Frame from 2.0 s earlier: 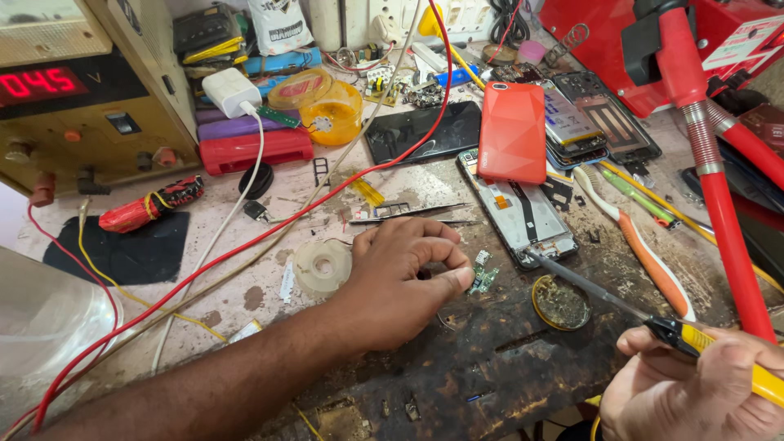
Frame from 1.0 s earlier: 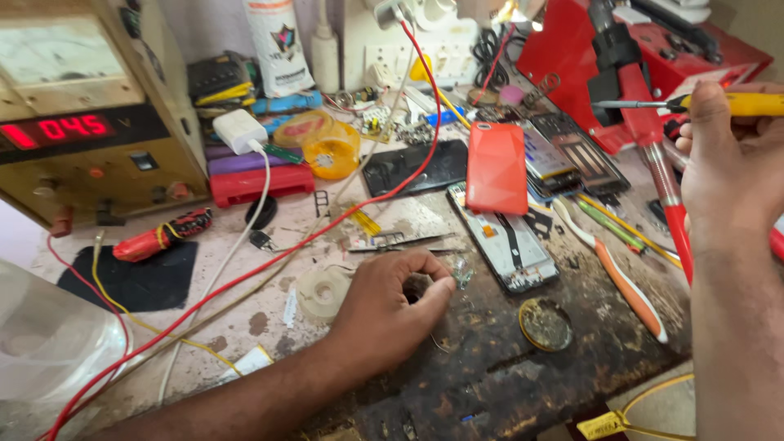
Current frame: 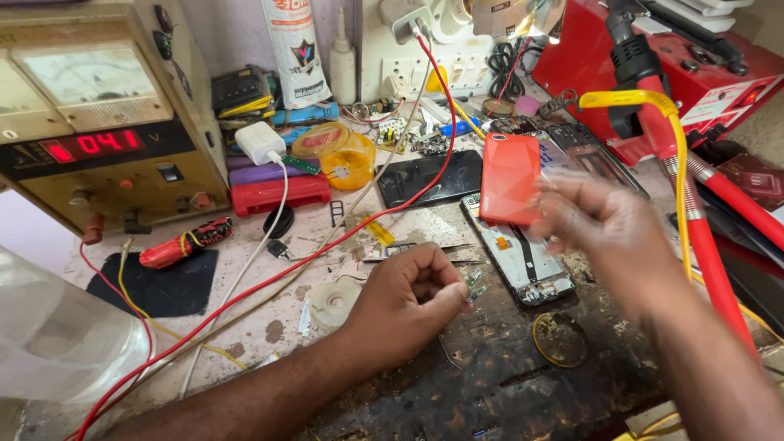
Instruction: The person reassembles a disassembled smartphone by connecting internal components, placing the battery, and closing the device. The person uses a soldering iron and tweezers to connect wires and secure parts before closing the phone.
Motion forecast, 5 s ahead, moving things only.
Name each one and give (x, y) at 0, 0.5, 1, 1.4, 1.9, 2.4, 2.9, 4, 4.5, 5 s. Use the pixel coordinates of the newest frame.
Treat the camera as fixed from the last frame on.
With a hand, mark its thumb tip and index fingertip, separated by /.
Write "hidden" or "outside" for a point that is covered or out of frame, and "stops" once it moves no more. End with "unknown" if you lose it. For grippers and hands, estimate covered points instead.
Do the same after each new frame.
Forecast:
small green circuit board: (473, 289) (506, 307) (501, 306) (489, 296) (464, 269) (433, 274) (413, 244) (527, 367) stops
opened smartphone chassis: (519, 251) (519, 251) (519, 251) (519, 251) (530, 272) (517, 265) (528, 262) (478, 304) (480, 314) (484, 312)
red phone back cover: (510, 179) (510, 179) (510, 179) (510, 179) (505, 197) (500, 218) (521, 218) stops
left hand: (462, 291)/(453, 292) (481, 302)/(495, 293) (489, 329)/(501, 298) (473, 308)/(476, 288) (452, 282)/(452, 265) (435, 283)/(431, 263) (415, 248)/(405, 238) (503, 400)/(505, 387) (503, 397)/(485, 358) (503, 412)/(488, 354)
right hand: (545, 207)/(535, 190) (529, 324)/(525, 288) (528, 356)/(560, 299) (553, 302)/(589, 261) (520, 304)/(593, 255) (573, 312)/(599, 270) (573, 289)/(601, 258) (552, 384)/(551, 370) (556, 380)/(553, 366) (559, 369)/(570, 333)

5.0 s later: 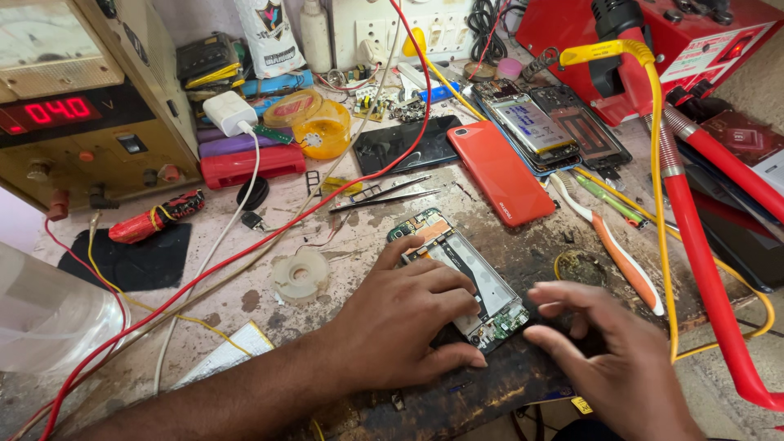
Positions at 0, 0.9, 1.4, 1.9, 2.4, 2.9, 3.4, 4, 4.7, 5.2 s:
small green circuit board: (500, 327) (500, 332) (496, 330) (500, 335) (479, 329) stops
left hand: (480, 370)/(466, 315) (466, 330)/(465, 323) (467, 330)/(466, 326) (460, 318)/(467, 312) (452, 312)/(457, 313) (465, 353)/(453, 316) (455, 333)/(453, 320) (458, 337)/(447, 324) stops
right hand: (538, 327)/(550, 292) (494, 351)/(532, 291) (501, 343)/(554, 277) (524, 350)/(529, 286) (495, 345)/(516, 281) (496, 345)/(506, 278) (496, 334)/(514, 279) (496, 345)/(498, 317) (500, 336)/(500, 316) (506, 338)/(500, 323)

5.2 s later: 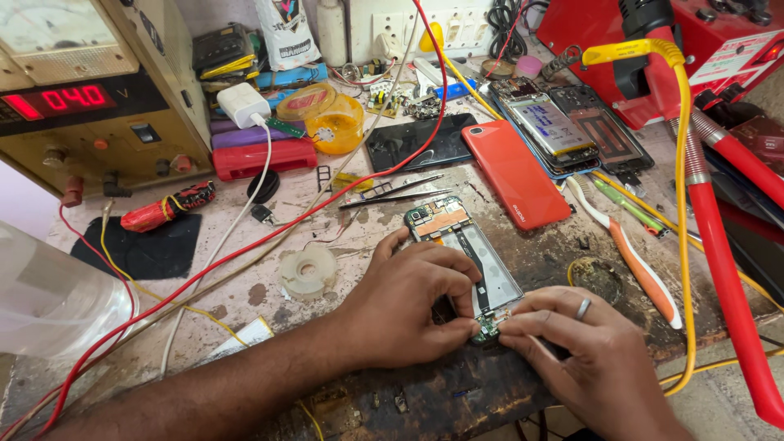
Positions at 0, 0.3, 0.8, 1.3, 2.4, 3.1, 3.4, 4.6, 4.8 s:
left hand: (467, 335)/(456, 325) (473, 338)/(454, 327) (463, 335)/(456, 330) (463, 336)/(457, 333) (469, 323)/(453, 324) (475, 322)/(473, 312) (477, 318)/(475, 310) (470, 344)/(470, 317) (469, 341)/(470, 316)
right hand: (517, 341)/(512, 326) (510, 345)/(504, 329) (495, 361)/(488, 338) (511, 344)/(515, 313) (515, 342)/(517, 318) (526, 341)/(529, 320) (517, 349)/(520, 327) (511, 344)/(520, 322) (509, 348)/(517, 323)

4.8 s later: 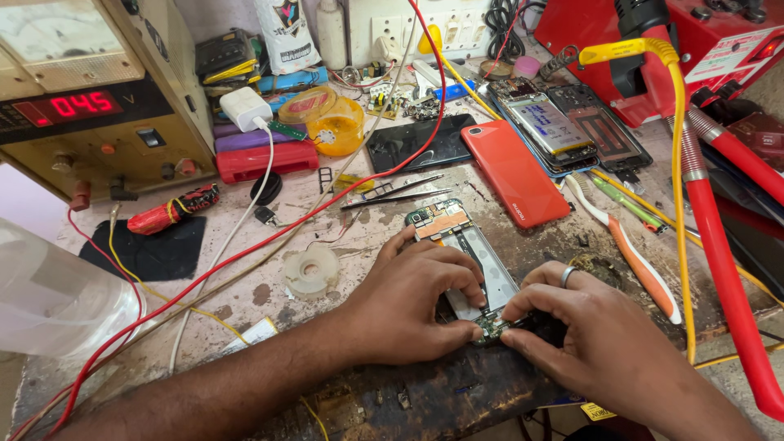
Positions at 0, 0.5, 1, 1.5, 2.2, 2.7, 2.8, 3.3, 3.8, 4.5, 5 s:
left hand: (470, 335)/(471, 312) (476, 318)/(472, 308) (482, 330)/(467, 315) (474, 315)/(472, 306) (476, 314)/(470, 305) (475, 314)/(471, 305) (475, 314)/(471, 305) (476, 314)/(473, 303) (474, 351)/(476, 316) (469, 347)/(478, 311) (469, 343)/(474, 314)
right hand: (510, 343)/(517, 319) (511, 340)/(511, 321) (525, 353)/(523, 328) (517, 342)/(519, 320) (513, 341)/(517, 321) (512, 342)/(517, 316) (513, 345)/(519, 321) (516, 343)/(520, 322) (517, 346)/(514, 325) (503, 351)/(499, 327) (509, 348)/(504, 324)

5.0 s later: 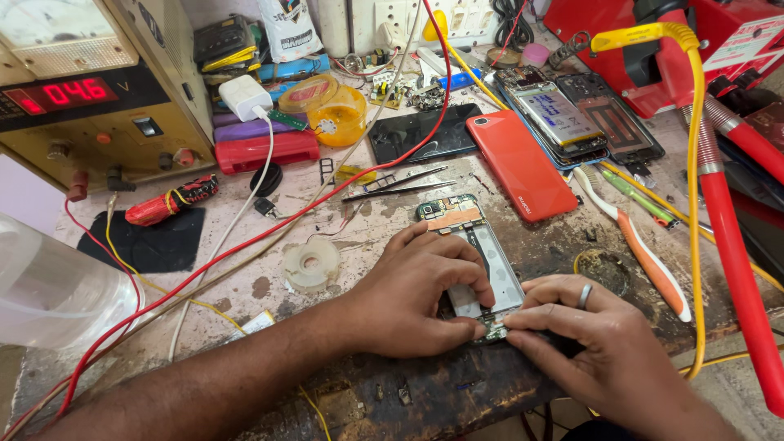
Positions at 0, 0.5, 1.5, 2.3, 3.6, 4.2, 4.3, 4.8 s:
small green circuit board: (494, 326) (496, 312) (494, 310) (481, 325) (474, 320) (476, 320) (481, 322) (476, 314)
left hand: (475, 339)/(480, 309) (479, 327)/(479, 304) (478, 324)/(478, 294) (480, 360)/(473, 309) (473, 357)/(459, 319) (476, 356)/(456, 318) (475, 354)/(456, 318) (473, 337)/(456, 303)
right hand: (515, 344)/(511, 320) (517, 331)/(516, 312) (511, 337)/(505, 315) (500, 335)/(499, 305) (504, 339)/(492, 308) (513, 343)/(493, 310) (510, 341)/(494, 311) (504, 228)/(501, 211)

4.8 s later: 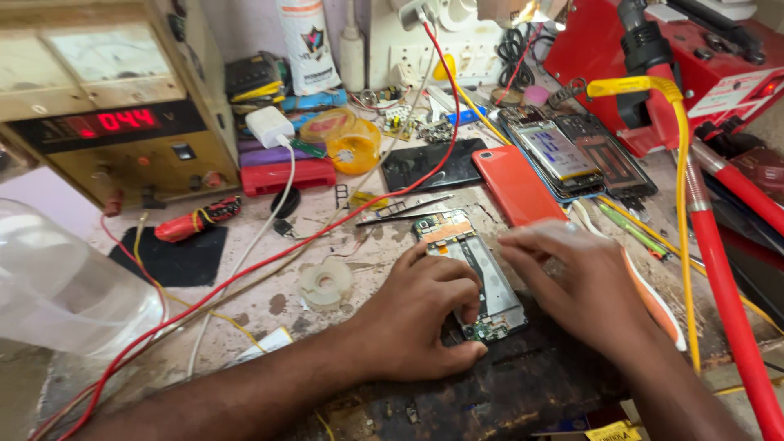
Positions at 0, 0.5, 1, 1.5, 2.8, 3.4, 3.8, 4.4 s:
opened smartphone chassis: (470, 272) (471, 280) (462, 282) (462, 282) (460, 261) stops
dark metal tweezers: (404, 213) (391, 203) (520, 181) (568, 204) (515, 245) (511, 249) stops
left hand: (477, 356)/(462, 324) (488, 359)/(466, 319) (429, 229)/(443, 235) (445, 262)/(437, 273) (444, 325)/(463, 254) (434, 304)/(452, 264) (433, 307)/(450, 278) (437, 304)/(444, 285)
right hand: (507, 255)/(504, 239) (406, 213)/(405, 200) (543, 164)/(531, 178) (548, 216)/(534, 208) (488, 282)/(485, 263) (482, 282)/(482, 265) (481, 282)/(479, 268) (479, 285)/(477, 272)

